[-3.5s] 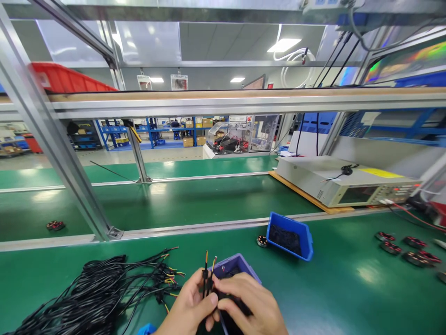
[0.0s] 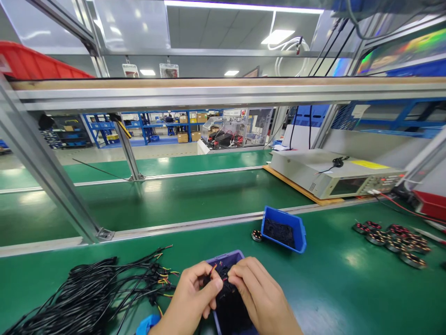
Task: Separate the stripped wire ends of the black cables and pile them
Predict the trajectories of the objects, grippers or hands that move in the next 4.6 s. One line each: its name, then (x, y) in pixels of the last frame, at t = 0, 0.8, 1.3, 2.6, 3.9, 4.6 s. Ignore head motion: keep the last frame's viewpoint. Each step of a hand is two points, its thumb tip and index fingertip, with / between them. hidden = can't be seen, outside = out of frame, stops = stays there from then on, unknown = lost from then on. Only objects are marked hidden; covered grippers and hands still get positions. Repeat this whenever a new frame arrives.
bunch of black cables with stripped ends: (212, 283) (211, 283) (211, 283) (213, 286) (207, 298) (214, 292)
left hand: (225, 272)/(217, 286) (224, 271)/(216, 286) (222, 271)/(215, 284) (226, 278)/(220, 293) (214, 263)/(217, 270) (222, 270)/(218, 283)
right hand: (239, 270)/(231, 283) (241, 269)/(234, 282) (240, 268)/(234, 282) (234, 269)/(230, 266) (238, 277)/(238, 283) (245, 263)/(240, 277)

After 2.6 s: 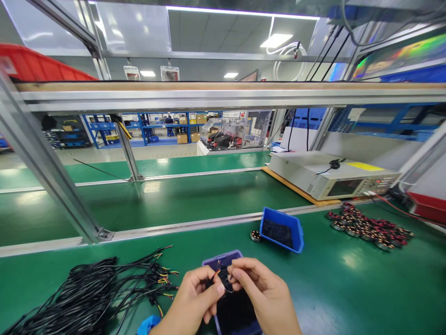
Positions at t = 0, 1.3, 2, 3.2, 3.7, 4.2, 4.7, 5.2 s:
bunch of black cables with stripped ends: (213, 284) (207, 296) (214, 290) (212, 295) stops
left hand: (226, 276)/(220, 291) (214, 262)/(217, 269) (222, 269)/(218, 282) (224, 274)/(223, 284) (224, 278)/(221, 290) (226, 280)/(223, 291) (222, 272)/(218, 284) (221, 271)/(217, 283)
right hand: (234, 267)/(229, 265) (237, 276)/(237, 282) (244, 261)/(240, 275) (236, 279)/(223, 273) (237, 269)/(230, 270) (233, 272)/(228, 276) (241, 274)/(241, 287) (238, 275)/(235, 284)

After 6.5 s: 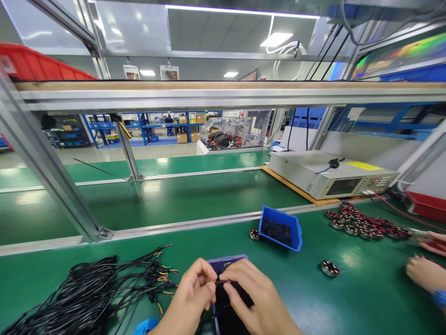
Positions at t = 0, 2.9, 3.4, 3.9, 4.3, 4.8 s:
bunch of black cables with stripped ends: (211, 294) (125, 206) stops
bunch of black cables with stripped ends: hidden hidden (109, 324) outside (186, 305) (201, 278)
left hand: (219, 275)/(214, 281) outside/(84, 317) outside/(97, 303) outside/(142, 313) (201, 317)/(199, 307) (215, 274)/(215, 278)

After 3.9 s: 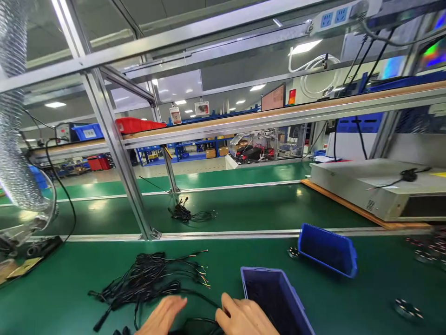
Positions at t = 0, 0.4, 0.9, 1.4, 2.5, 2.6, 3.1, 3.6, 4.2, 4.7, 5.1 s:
bunch of black cables with stripped ends: (195, 324) (225, 295) (237, 276) (242, 279) stops
left hand: outside/(188, 301) (239, 307)/(237, 301) (250, 272)/(250, 281) (258, 275)/(254, 285) (258, 275)/(253, 288) (256, 274)/(251, 287) (257, 275)/(251, 291) (258, 277)/(251, 291) (259, 280)/(253, 296) (261, 281)/(252, 296) (260, 278)/(254, 293)
right hand: (221, 307)/(223, 323) (270, 295)/(256, 276) (264, 293)/(263, 300) (267, 278)/(261, 286) (269, 277)/(260, 281) (268, 278)/(257, 279) (274, 275)/(263, 277) (274, 278)/(260, 279) (275, 274)/(261, 269) (279, 276)/(264, 274) (272, 279)/(258, 278)

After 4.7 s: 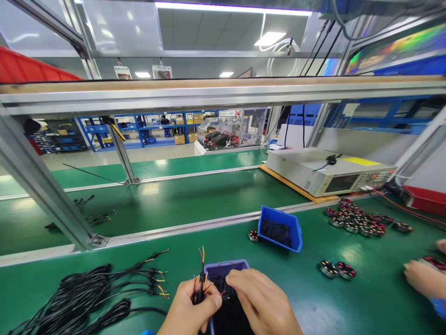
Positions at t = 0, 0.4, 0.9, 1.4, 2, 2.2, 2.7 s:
bunch of black cables with stripped ends: (200, 293) (200, 293) (205, 301) (195, 300) (197, 302) stops
left hand: (225, 288)/(214, 304) (223, 285)/(216, 299) (220, 299)/(221, 298) (207, 281)/(209, 284) (209, 280)/(207, 288) (211, 282)/(211, 292) (215, 293)/(213, 299)
right hand: (244, 281)/(228, 282) (237, 287)/(221, 287) (230, 289)/(224, 303) (232, 272)/(229, 281) (244, 262)/(236, 267) (236, 271)/(225, 268) (223, 284)/(222, 286)

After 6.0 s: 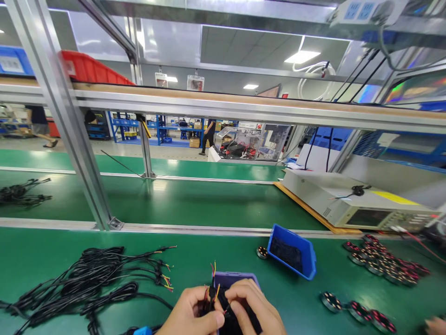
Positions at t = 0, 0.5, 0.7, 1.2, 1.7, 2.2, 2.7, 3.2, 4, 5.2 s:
left hand: (225, 313)/(218, 313) (225, 312)/(217, 313) (225, 312)/(218, 312) (224, 318)/(218, 310) (214, 312)/(218, 296) (216, 285)/(218, 290) (220, 289)/(217, 296) (224, 303)/(217, 308) (224, 305)/(220, 311) (222, 307)/(214, 315)
right hand: (235, 296)/(227, 300) (235, 296)/(228, 302) (234, 296)/(227, 303) (230, 310)/(219, 309) (239, 299)/(234, 304) (236, 306)/(241, 321) (248, 305)/(244, 318) (251, 294)/(245, 305) (240, 300)/(231, 311) (245, 298)/(233, 305)

